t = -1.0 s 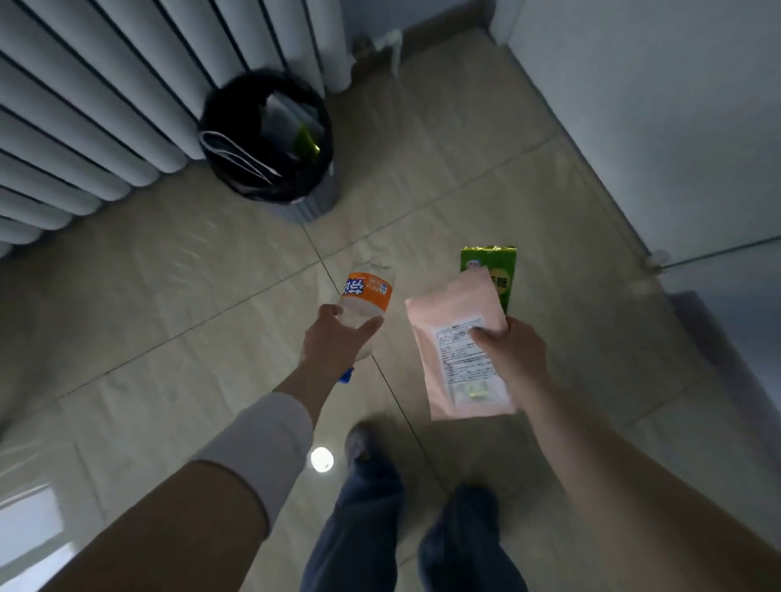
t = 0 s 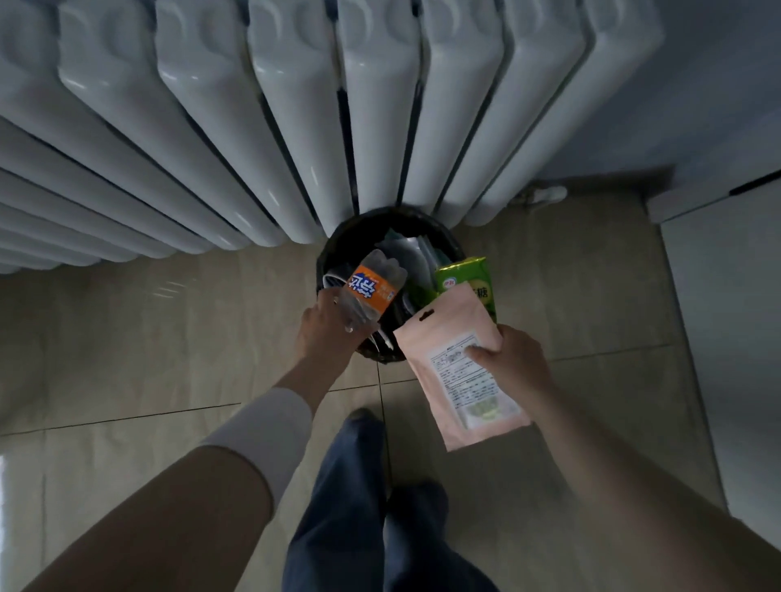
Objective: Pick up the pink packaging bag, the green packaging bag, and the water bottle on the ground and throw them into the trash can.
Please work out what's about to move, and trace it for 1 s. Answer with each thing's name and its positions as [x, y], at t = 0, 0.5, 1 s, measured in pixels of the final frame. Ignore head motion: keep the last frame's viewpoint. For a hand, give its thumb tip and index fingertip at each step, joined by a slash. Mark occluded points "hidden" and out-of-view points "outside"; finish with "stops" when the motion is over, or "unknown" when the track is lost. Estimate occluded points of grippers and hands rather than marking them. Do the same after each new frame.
clear plastic bottle with orange label: [367, 293] [367, 261] [378, 285]
pink and green packaging bags: [461, 360] [410, 293] [403, 272]
left hand: [376, 324]/[339, 295] [375, 278]/[340, 250] [375, 286]/[360, 252]
right hand: [464, 343]/[475, 345] [413, 289]/[442, 268] [424, 305]/[431, 267]

